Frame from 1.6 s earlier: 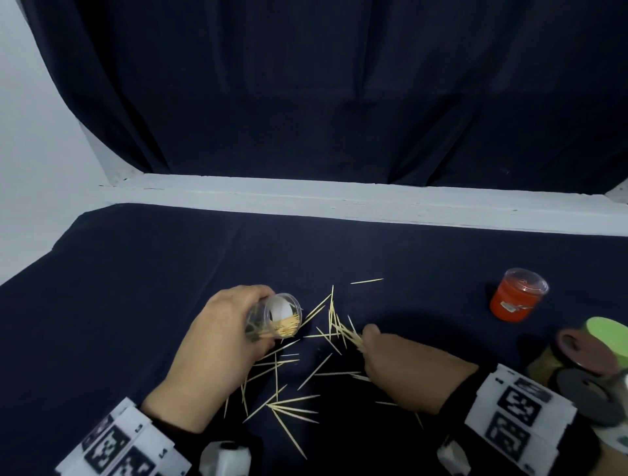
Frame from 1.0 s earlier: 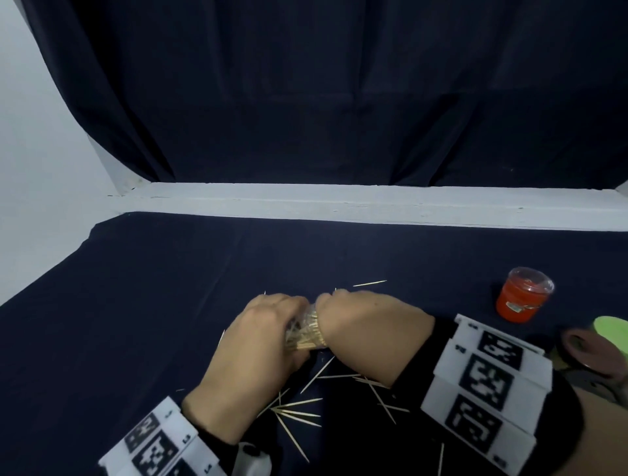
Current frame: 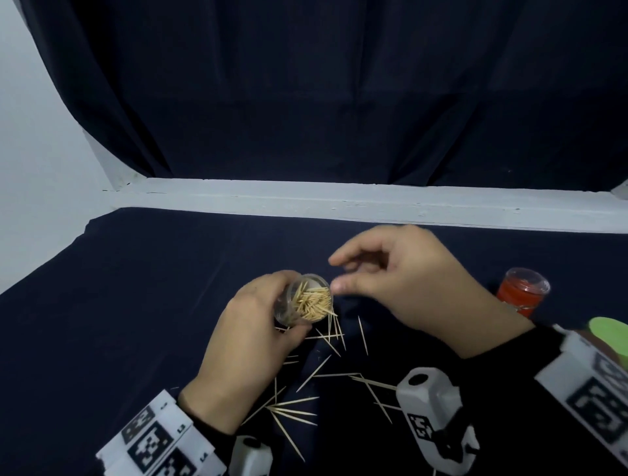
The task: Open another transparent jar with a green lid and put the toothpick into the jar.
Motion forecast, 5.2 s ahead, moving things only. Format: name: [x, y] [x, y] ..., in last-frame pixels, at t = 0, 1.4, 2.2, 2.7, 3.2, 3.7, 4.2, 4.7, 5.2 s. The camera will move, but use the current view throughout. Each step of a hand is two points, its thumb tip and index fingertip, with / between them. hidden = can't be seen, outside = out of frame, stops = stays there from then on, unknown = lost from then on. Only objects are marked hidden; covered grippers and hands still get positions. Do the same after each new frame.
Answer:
small transparent jar: [304, 301] [308, 285] [306, 292] [267, 290] [256, 290] [252, 290] [244, 292] stops
bunch of toothpicks: hidden hidden [388, 393] [388, 397] [376, 385] [363, 383] [342, 377] [334, 364] [305, 373]
left hand: [313, 329]/[311, 284] [310, 304]/[307, 260] [301, 318]/[304, 270] [272, 315]/[265, 270] [266, 317]/[255, 271] [263, 316]/[249, 270] [254, 317]/[242, 272] stops
right hand: [325, 287]/[328, 268] [330, 303]/[315, 292] [433, 420]/[407, 395] [438, 462]/[398, 409] [377, 393]/[390, 385] [362, 397]/[358, 365] [361, 373]/[357, 382] [350, 349]/[343, 356] [326, 356]/[318, 357]

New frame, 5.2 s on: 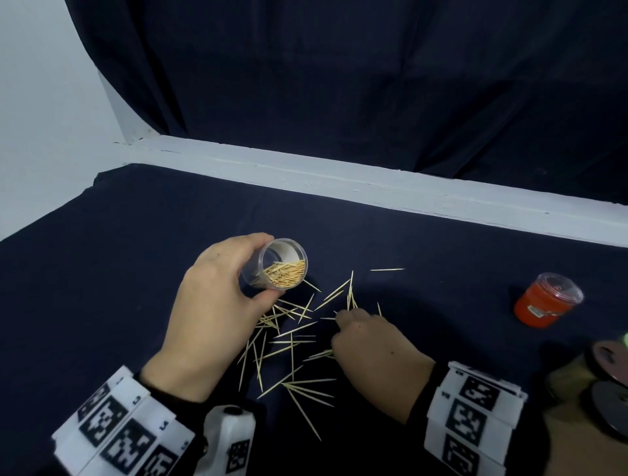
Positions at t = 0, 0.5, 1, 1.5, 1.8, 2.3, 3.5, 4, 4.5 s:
small transparent jar: [276, 265] [274, 266] [274, 268] [271, 268] [270, 269] [321, 289] [325, 286] [311, 276] [311, 271]
bunch of toothpicks: [323, 354] [313, 357] [303, 384] [296, 378] [322, 379] [362, 237] [344, 284] hidden hidden
left hand: [285, 292]/[275, 244] [282, 294]/[272, 246] [281, 297]/[273, 247] [278, 297]/[271, 249] [279, 298]/[272, 250] [334, 327]/[332, 274] [345, 324]/[336, 273] [300, 308]/[307, 253] [304, 302]/[312, 247]
right hand: [348, 340]/[337, 340] [310, 381]/[315, 361] [317, 382]/[315, 375] [326, 380]/[315, 386] [348, 365]/[338, 371] [355, 241]/[354, 258] [361, 268]/[337, 248] [342, 268]/[332, 264] [334, 280]/[318, 265]

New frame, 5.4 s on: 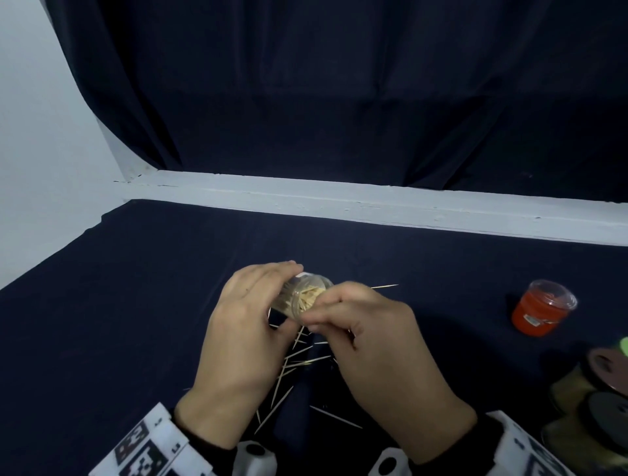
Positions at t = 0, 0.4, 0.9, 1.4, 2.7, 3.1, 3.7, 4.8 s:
small transparent jar: [301, 295] [303, 299] [308, 301] [304, 298] [304, 290] [302, 292] [238, 295] [234, 307]
left hand: [298, 323]/[298, 274] [302, 330]/[305, 278] [306, 334]/[304, 279] [308, 327]/[305, 276] [302, 316]/[303, 266] [300, 319]/[304, 269] [249, 323]/[242, 279] [241, 336]/[234, 291]
right hand: [313, 320]/[295, 319] [314, 314]/[299, 305] [320, 315]/[306, 295] [323, 310]/[314, 313] [325, 292]/[314, 283] [315, 317]/[298, 315] [307, 410]/[365, 384] [363, 333]/[383, 339]

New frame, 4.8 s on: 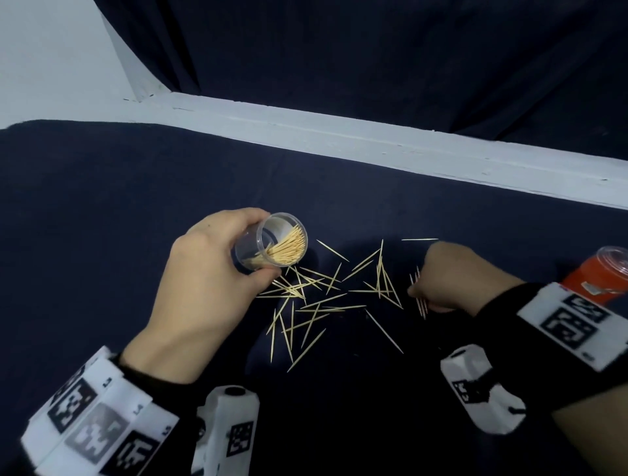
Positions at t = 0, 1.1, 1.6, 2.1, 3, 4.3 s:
small transparent jar: [273, 242] [271, 243] [268, 243] [271, 244] [268, 252] [342, 266]
bunch of toothpicks: [419, 292] [373, 258] [326, 249] [303, 275] [326, 272] [361, 272]
left hand: [279, 275]/[274, 225] [282, 272]/[272, 222] [278, 271]/[269, 221] [276, 273]/[268, 219] [274, 278]/[270, 238] [350, 301]/[357, 240]
right hand: [403, 285]/[425, 293] [375, 260]/[380, 255] [346, 256]/[349, 255] [311, 301]/[314, 274] [350, 270]/[352, 281] [354, 237]/[346, 230]

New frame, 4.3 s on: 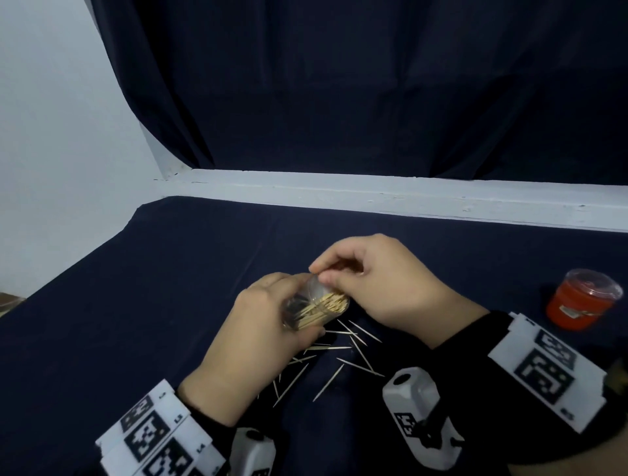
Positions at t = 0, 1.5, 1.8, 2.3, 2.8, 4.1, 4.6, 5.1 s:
small transparent jar: [312, 303] [309, 293] [308, 291] [304, 291] [307, 298] [305, 286] [286, 285] [262, 289]
left hand: [323, 335]/[323, 280] [306, 316]/[309, 269] [308, 314]/[309, 267] [309, 317]/[308, 269] [309, 322]/[312, 273] [309, 316]/[304, 270] [291, 313]/[284, 266] [270, 314]/[258, 269]
right hand: [315, 277]/[305, 272] [330, 308]/[331, 307] [320, 310]/[317, 302] [317, 307]/[311, 307] [314, 316]/[301, 312] [326, 308]/[312, 302] [389, 251]/[385, 239] [407, 291]/[405, 280]

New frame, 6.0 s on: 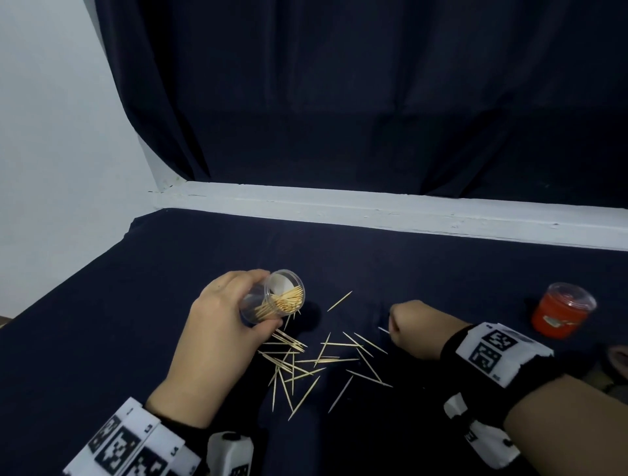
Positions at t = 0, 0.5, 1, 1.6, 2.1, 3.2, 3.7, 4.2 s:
small transparent jar: [273, 297] [273, 298] [271, 300] [270, 301] [269, 303] [293, 304] [311, 306] [311, 303]
bunch of toothpicks: [365, 344] [366, 345] [359, 338] [347, 321] [321, 350] [351, 251] [319, 290] hidden
left hand: [281, 326]/[274, 279] [278, 329]/[273, 282] [277, 329]/[269, 283] [277, 330]/[270, 283] [275, 330]/[269, 285] [306, 336]/[295, 287] [328, 340]/[318, 290] [329, 338]/[316, 289]
right hand: [394, 325]/[398, 332] [367, 365]/[376, 343] [371, 346]/[376, 348] [363, 325]/[363, 330] [336, 369]/[307, 334] [342, 257]/[339, 254] [304, 292]/[305, 278] [327, 277]/[319, 260]

